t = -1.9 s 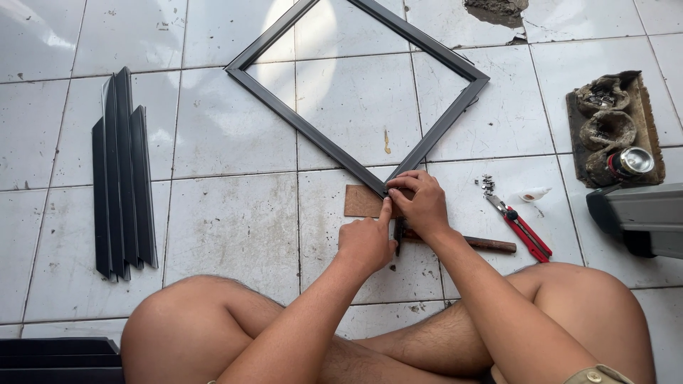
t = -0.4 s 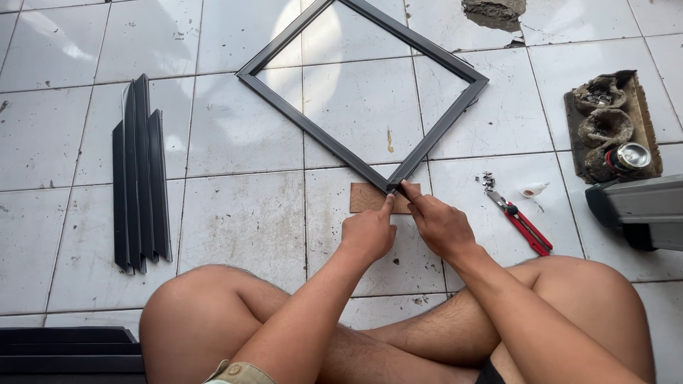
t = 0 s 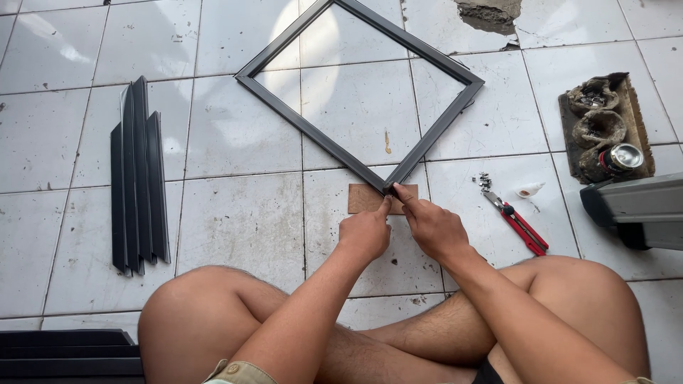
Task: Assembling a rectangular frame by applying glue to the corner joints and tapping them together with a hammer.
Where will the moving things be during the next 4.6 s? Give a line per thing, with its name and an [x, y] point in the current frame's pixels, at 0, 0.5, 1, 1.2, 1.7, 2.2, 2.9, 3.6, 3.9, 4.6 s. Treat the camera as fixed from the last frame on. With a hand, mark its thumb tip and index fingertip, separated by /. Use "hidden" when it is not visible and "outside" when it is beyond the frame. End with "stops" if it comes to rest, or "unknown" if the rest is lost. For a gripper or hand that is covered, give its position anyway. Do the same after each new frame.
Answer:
dark gray rectangular frame: [360, 83] [360, 83] [360, 83] [360, 83] [360, 83] [360, 83] [359, 84] [356, 83] [357, 79] [393, 87]
wooden-handled hammer: [416, 211] [418, 197] [412, 210] [419, 199] [410, 208] [412, 209] [441, 230] [445, 223] stops
left hand: [385, 226]/[384, 201] [384, 226]/[384, 201] [383, 226]/[383, 202] [384, 226]/[383, 201] [384, 226]/[382, 202] [383, 225]/[381, 200] [368, 191]/[370, 197] [357, 179]/[347, 184] [353, 160]/[357, 166] [327, 171]/[338, 166]
right hand: [410, 205]/[397, 185] [413, 198]/[406, 171] [409, 204]/[400, 183] [413, 196]/[409, 169] [407, 202]/[397, 182] [407, 202]/[397, 182] [416, 237]/[417, 225] [409, 162]/[393, 161] [421, 161]/[409, 133] [487, 136]/[481, 133]

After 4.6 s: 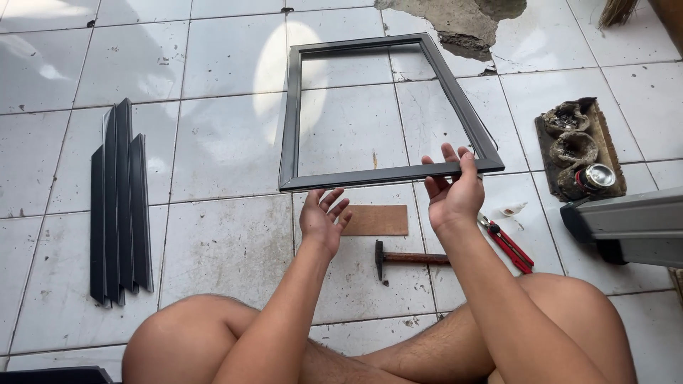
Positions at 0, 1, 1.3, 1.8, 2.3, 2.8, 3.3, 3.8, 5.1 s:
dark gray rectangular frame: [379, 109] [353, 111] [349, 111] [357, 112] [368, 99] [370, 101] [378, 102] [375, 106] [369, 109]
left hand: [315, 190]/[326, 185] [324, 171]/[343, 175] [332, 175]/[329, 182] [337, 181]/[337, 186] [391, 208]/[389, 206] [363, 190]/[360, 182] [380, 235]/[359, 205] [357, 223]/[341, 207] [387, 247]/[373, 219]
right hand: [471, 156]/[465, 153] [397, 204]/[390, 208] [374, 214]/[375, 253] [388, 208]/[382, 220] [402, 181]/[395, 198] [398, 189]/[393, 209] [395, 191]/[389, 205] [391, 199]/[388, 217] [484, 200]/[483, 194]

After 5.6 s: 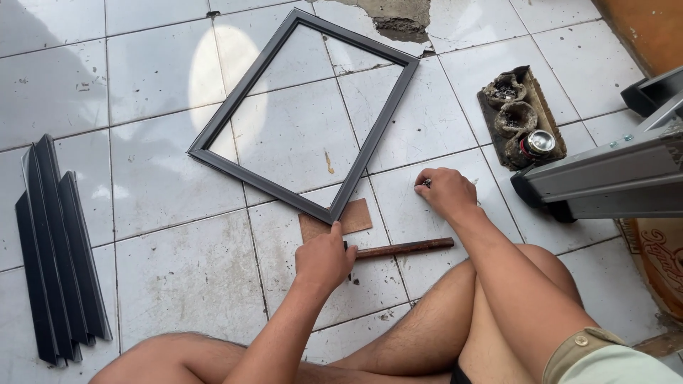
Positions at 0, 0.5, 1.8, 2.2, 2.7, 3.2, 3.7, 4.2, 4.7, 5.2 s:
wooden-handled hammer: [398, 249] [398, 249] [398, 249] [398, 249] [398, 249] [398, 249] [398, 249] [398, 249] [398, 249] [396, 232]
tiny metal nail: hidden [420, 184] [330, 206] [326, 211] [331, 210] [330, 207] [333, 208] [333, 209] [334, 214] [334, 214]
left hand: [350, 247]/[334, 226] [347, 245]/[334, 224] [346, 250]/[330, 224] [350, 253]/[330, 225] [351, 254]/[329, 225] [351, 260]/[330, 225] [353, 261]/[331, 225] [353, 261]/[331, 225] [354, 260]/[334, 225] [343, 248]/[319, 222]
right hand: [423, 189]/[420, 186] [430, 184]/[428, 179] [335, 205]/[330, 201] [334, 213]/[322, 210] [336, 212]/[324, 192] [332, 208]/[329, 206] [335, 209]/[332, 207] [336, 210]/[333, 208] [346, 224]/[356, 226] [380, 245]/[385, 230]

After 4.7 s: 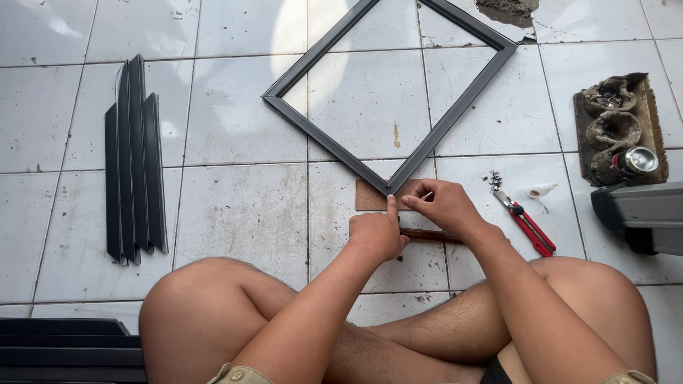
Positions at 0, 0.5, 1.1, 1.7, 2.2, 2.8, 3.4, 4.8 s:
wooden-handled hammer: [443, 236] [454, 223] [421, 211] [424, 200] [422, 203] [424, 198] [419, 211] [438, 254]
left hand: [402, 238]/[387, 200] [395, 223]/[373, 194] [392, 230]/[384, 200] [388, 224]/[385, 201] [387, 223]/[386, 201] [386, 221]/[385, 199] [386, 223]/[384, 201] [344, 171]/[352, 186]
right hand: [405, 200]/[413, 205] [438, 227]/[444, 214] [414, 204]/[405, 182] [416, 195]/[409, 167] [414, 199]/[409, 172] [414, 194]/[411, 167] [409, 203]/[399, 177] [418, 243]/[425, 233]

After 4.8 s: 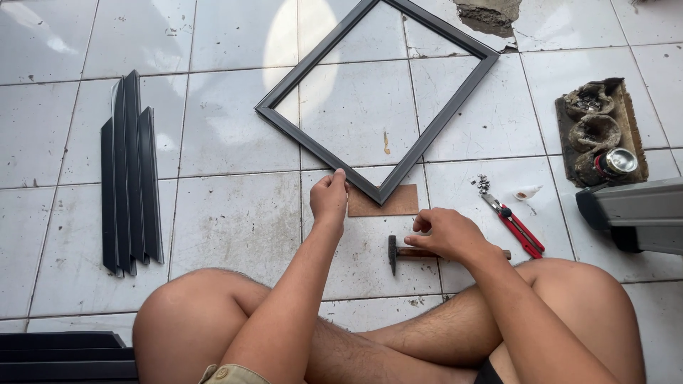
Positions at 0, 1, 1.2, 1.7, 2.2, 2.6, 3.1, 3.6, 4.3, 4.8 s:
dark gray rectangular frame: [379, 91] [343, 73] [358, 32] [497, 47] [397, 103] [379, 102] [365, 104] [366, 100] [369, 97] [371, 97]
wooden-handled hammer: [432, 253] [451, 253] stops
left hand: [339, 175]/[347, 189] [372, 176]/[393, 187] [370, 160]/[390, 165] [394, 169]/[398, 165] [389, 179]/[384, 175] [407, 208]/[390, 199] [393, 223]/[382, 200] [402, 220]/[387, 199] [411, 207]/[397, 191] [399, 188]/[386, 188]
right hand: [412, 243]/[419, 233] [340, 159]/[344, 142] [348, 147]/[347, 127] [480, 161]/[474, 130] [459, 168]/[442, 152] [440, 174]/[423, 168] [415, 209]/[416, 203] [435, 189]/[441, 180] [420, 187]/[418, 200] [415, 184]/[420, 203]

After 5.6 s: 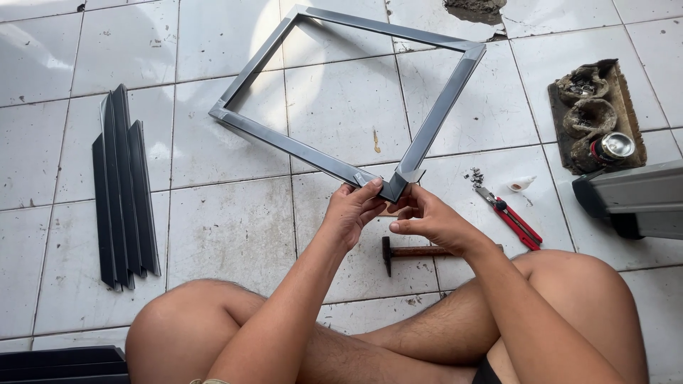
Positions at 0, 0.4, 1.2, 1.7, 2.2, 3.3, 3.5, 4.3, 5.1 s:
dark gray rectangular frame: [348, 96] [345, 105] [326, 87] [315, 70] [335, 50] [393, 30] [361, 38] [266, 56] [266, 66]
small white glue bottle: [521, 183] [521, 183] [521, 183] [521, 183] [521, 183] [521, 183] [521, 183] [521, 183] [413, 196]
left hand: [378, 182]/[369, 185] [382, 188]/[367, 188] [315, 164]/[329, 180] [313, 162]/[330, 180] [318, 164]/[328, 162] [359, 162]/[328, 150] [353, 160]/[326, 146] [334, 158]/[327, 137] [332, 164]/[340, 142]
right hand: [387, 227]/[391, 201] [425, 145]/[412, 145] [406, 150]/[394, 150] [408, 149]/[392, 151] [417, 143]/[399, 147] [406, 155]/[407, 148] [383, 163]/[385, 145] [536, 182]/[561, 165] [406, 205]/[399, 194]

